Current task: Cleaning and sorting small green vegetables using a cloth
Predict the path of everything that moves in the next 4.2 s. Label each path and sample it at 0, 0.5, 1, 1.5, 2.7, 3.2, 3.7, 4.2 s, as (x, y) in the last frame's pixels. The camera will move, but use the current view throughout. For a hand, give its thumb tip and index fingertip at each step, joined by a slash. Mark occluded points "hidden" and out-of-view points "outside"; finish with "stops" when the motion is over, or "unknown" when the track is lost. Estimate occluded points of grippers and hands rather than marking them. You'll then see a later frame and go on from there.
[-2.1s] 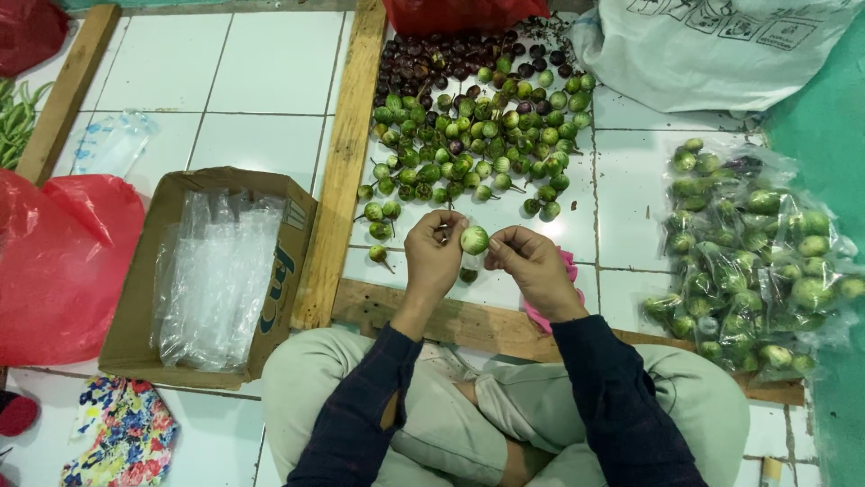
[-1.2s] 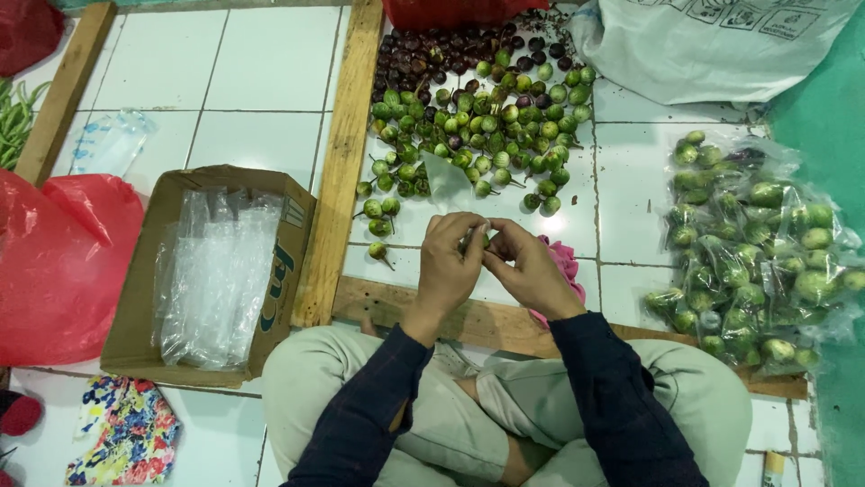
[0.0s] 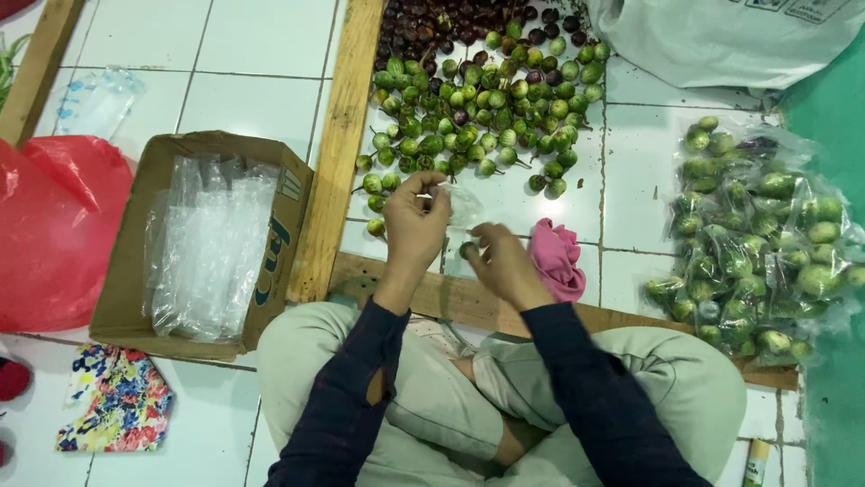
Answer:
small clear plastic bag: (461, 207) (462, 221) (466, 229) (477, 212) (489, 216) (478, 225) (462, 238) (459, 233)
small green round eggplant: (469, 250) (475, 249) (468, 219) (477, 215) (486, 216) (481, 243) hidden hidden
left hand: (444, 196)/(447, 183) (438, 198)/(442, 197) (458, 204)/(460, 204) (464, 218)/(466, 212) (468, 220)/(472, 216) (447, 199)/(453, 200) stops
right hand: (471, 250)/(472, 233) (485, 253)/(484, 245) (482, 223)/(477, 219) (489, 220)/(486, 220) (476, 227)/(484, 208) (486, 209)/(490, 189) (485, 254)/(481, 226) (484, 229)/(489, 214)

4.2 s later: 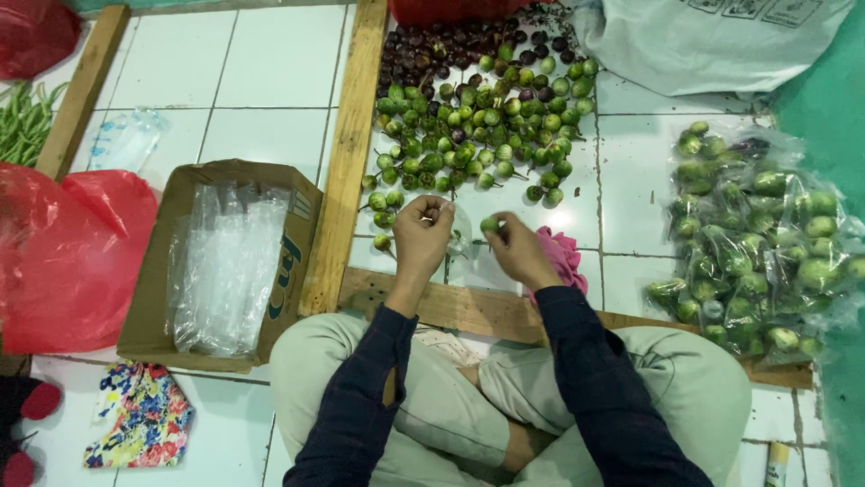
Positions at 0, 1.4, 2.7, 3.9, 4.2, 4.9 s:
small clear plastic bag: (459, 238) (479, 236) (485, 285) (515, 327) (514, 320) (532, 344)
left hand: (447, 208)/(449, 208) (475, 233)/(482, 218) (473, 286)/(469, 287) (518, 306)/(528, 307) (509, 306)/(523, 317) (522, 364)/(513, 367)
right hand: (486, 235)/(490, 220) (477, 231)/(489, 230) (500, 281)/(495, 264) (522, 272)/(503, 253) (536, 313)/(503, 274) (545, 325)/(541, 341)

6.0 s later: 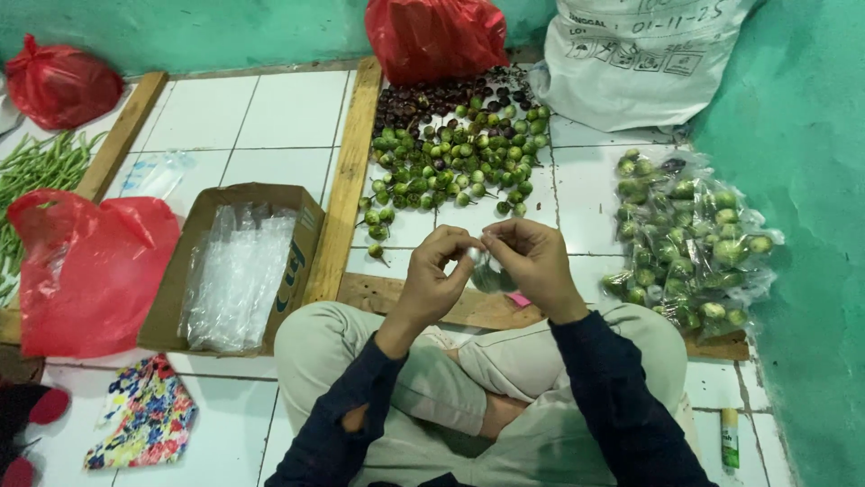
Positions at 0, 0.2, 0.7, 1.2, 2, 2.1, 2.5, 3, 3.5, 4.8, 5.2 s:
pink cloth: (520, 298) (520, 298) (520, 298) (520, 298) (520, 298) (520, 298) (520, 298) (520, 298) (520, 298) (512, 261) (511, 258)
small clear plastic bag: (488, 269) (485, 244) (483, 241) (479, 258) (561, 231) (596, 226) (748, 216) (757, 226) (737, 203) hidden hidden
left hand: (473, 253)/(485, 246) (467, 234)/(475, 219) (481, 238)/(483, 233) (477, 237)/(481, 242) (539, 222)/(559, 232) (564, 219)/(577, 221) (703, 222)/(696, 203) (731, 220)/(718, 211) (584, 220)/(581, 214) (457, 295)/(457, 296) (419, 279)/(419, 279)
right hand: (480, 242)/(478, 233) (476, 251)/(479, 217) (489, 244)/(487, 220) (483, 239)/(480, 231) (571, 213)/(570, 205) (618, 202)/(612, 196) (775, 230)/(746, 233) (768, 238)/(778, 230) (643, 192)/(644, 187) (463, 269)/(479, 258) (501, 284)/(508, 268)

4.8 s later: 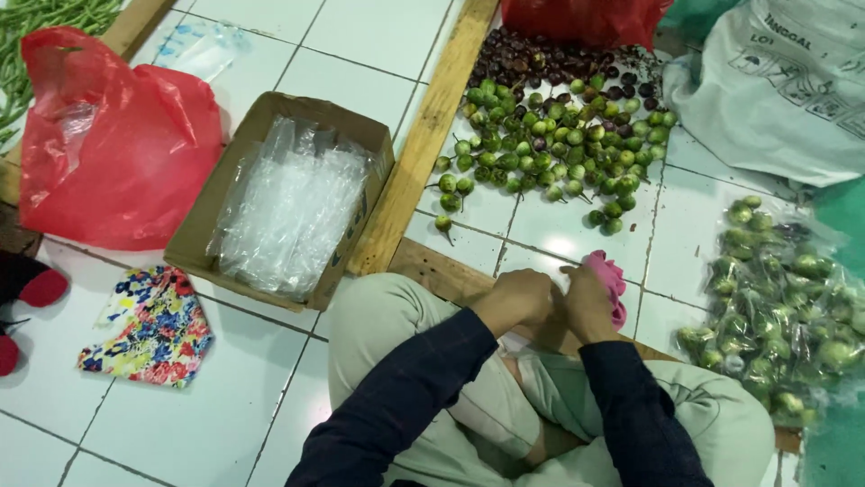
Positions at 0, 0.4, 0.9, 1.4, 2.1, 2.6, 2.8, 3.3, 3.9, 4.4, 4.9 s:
pink cloth: (607, 283) (587, 269) (558, 276) (585, 276) (608, 251) (612, 239) (616, 247) (623, 247) (645, 251) (658, 255) (646, 258)
green striped round eggplant: (450, 202) (450, 202) (454, 196) (457, 191) hidden hidden hidden hidden (602, 235) (602, 247) (615, 248)
left hand: (545, 306)/(539, 304) (505, 274)/(501, 272) (464, 215)/(464, 205) (469, 202)/(453, 185) (574, 253)/(576, 252) (589, 234)/(596, 221) (595, 241)/(603, 229) (596, 240)/(594, 225) (605, 234)/(612, 225) (597, 243)/(611, 240) (618, 260)/(621, 231)
right hand: (551, 275)/(570, 267) (571, 295)/(580, 279) (557, 283)/(564, 268) (599, 268)/(579, 259) (613, 247)/(616, 237) (604, 248)/(629, 214) (624, 240)/(625, 237) (613, 249)/(644, 219) (662, 240)/(657, 222) (704, 234)/(673, 246) (670, 232)/(644, 251)

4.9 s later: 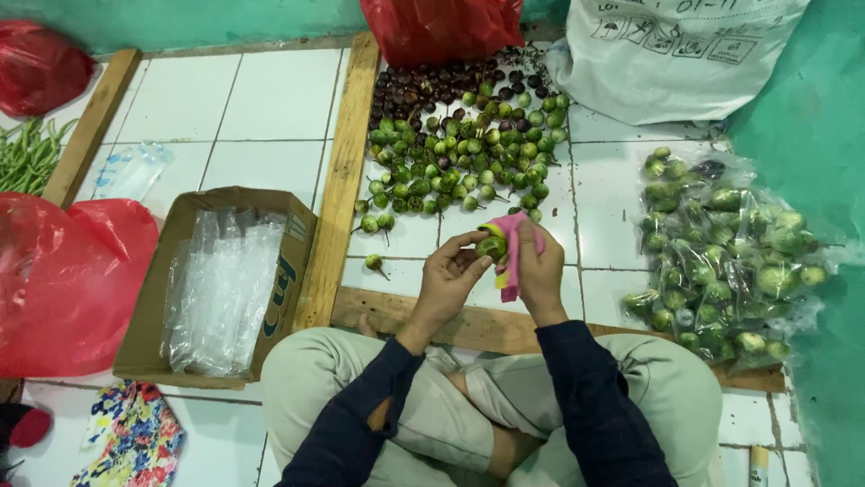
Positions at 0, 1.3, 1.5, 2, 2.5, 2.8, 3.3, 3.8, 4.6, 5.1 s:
pink cloth: (512, 250) (503, 252) (500, 248) (503, 244) (514, 242) (495, 257) (489, 259) (486, 259) (489, 258) (518, 253)
green striped round eggplant: (492, 248) (481, 257) (481, 252) (480, 251) (484, 256) (475, 257) (468, 261) (466, 259) (474, 269) (478, 274)
left hand: (489, 260)/(484, 232) (497, 270)/(483, 245) (490, 268)/(475, 230) (492, 268)/(481, 235) (494, 271)/(480, 234) (494, 274)/(474, 225) (484, 271)/(469, 227) (490, 267)/(481, 249) (486, 277)/(468, 224) (483, 285)/(478, 261)
right hand: (517, 222)/(506, 244) (501, 233)/(498, 254) (496, 230)/(482, 226) (504, 225)/(494, 228) (506, 229)/(495, 231) (473, 244)/(479, 244) (467, 265)/(482, 246) (481, 252)/(481, 227) (470, 264)/(479, 238) (508, 237)/(514, 240)

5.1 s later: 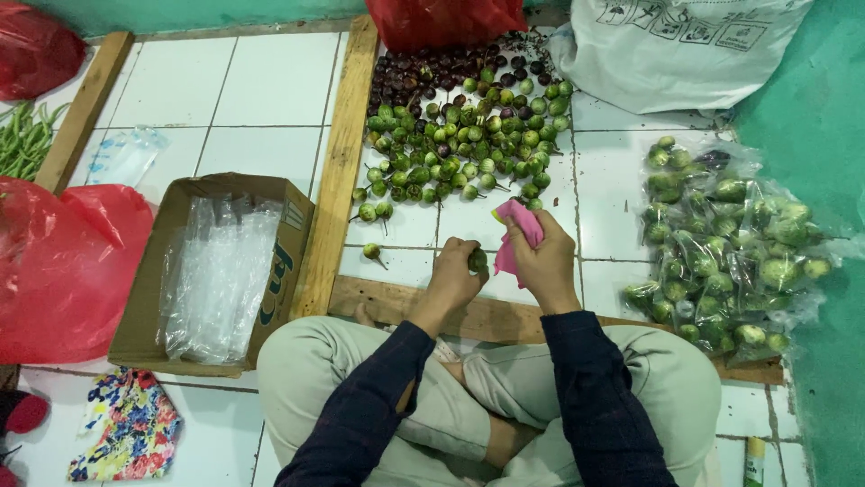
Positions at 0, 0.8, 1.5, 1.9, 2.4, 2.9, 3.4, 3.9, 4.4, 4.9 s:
pink cloth: (518, 237) (501, 254) (503, 282) (499, 283) (499, 280) (543, 251) (557, 243) (521, 222) (475, 259) (489, 243)
green striped round eggplant: (477, 260) (470, 277) (469, 283) (469, 283) (469, 283) (469, 283) (469, 283) (469, 283) hidden hidden
dark green round eggplant: (516, 202) (516, 202) (516, 202) (516, 202) (516, 202) (516, 202) (510, 202) (491, 215) (465, 234) (478, 234)
left hand: (482, 271)/(478, 246) (465, 290)/(468, 278) (473, 256)/(458, 251) (451, 220)/(438, 223) (497, 215)/(490, 204) (503, 200)/(511, 198) (517, 200)/(516, 196) (508, 201)/(504, 207) (468, 231)/(468, 222) (471, 230)/(474, 222)
right hand: (508, 221)/(514, 225) (487, 253)/(498, 237) (496, 275)/(504, 267) (493, 273)/(501, 266) (496, 271)/(505, 265) (540, 238)/(548, 237) (554, 227)/(561, 229) (513, 209)/(523, 194) (490, 243)/(483, 212) (504, 218)/(491, 231)

